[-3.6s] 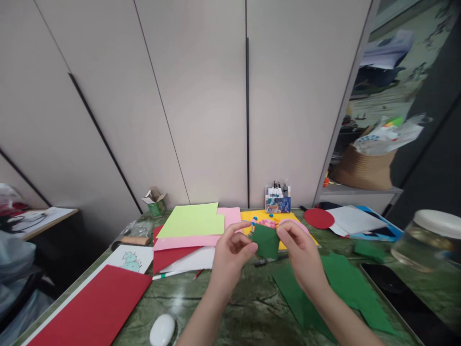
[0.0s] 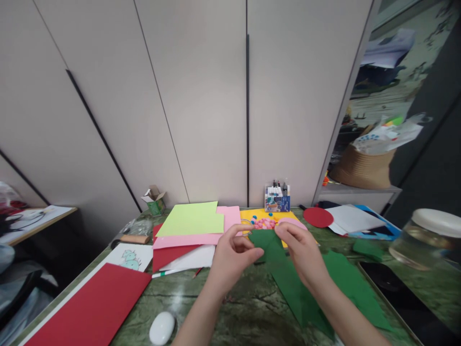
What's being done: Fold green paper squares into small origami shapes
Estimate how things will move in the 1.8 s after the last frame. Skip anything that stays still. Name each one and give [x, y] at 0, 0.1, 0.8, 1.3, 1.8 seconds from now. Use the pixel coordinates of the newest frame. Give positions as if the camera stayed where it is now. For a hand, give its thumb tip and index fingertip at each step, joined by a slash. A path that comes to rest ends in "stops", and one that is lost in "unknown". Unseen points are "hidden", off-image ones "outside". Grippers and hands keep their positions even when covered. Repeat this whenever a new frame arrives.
small green paper square: [266, 244] [269, 242] [258, 241] [256, 247] [256, 248]
left hand: [264, 250]/[255, 231] [264, 251]/[255, 228] [254, 239]/[248, 228] [254, 241]/[251, 230] [257, 243]/[258, 234]
right hand: [275, 227]/[281, 242] [278, 225]/[282, 240] [266, 241]/[267, 245] [270, 248]/[259, 242] [269, 244]/[269, 248]

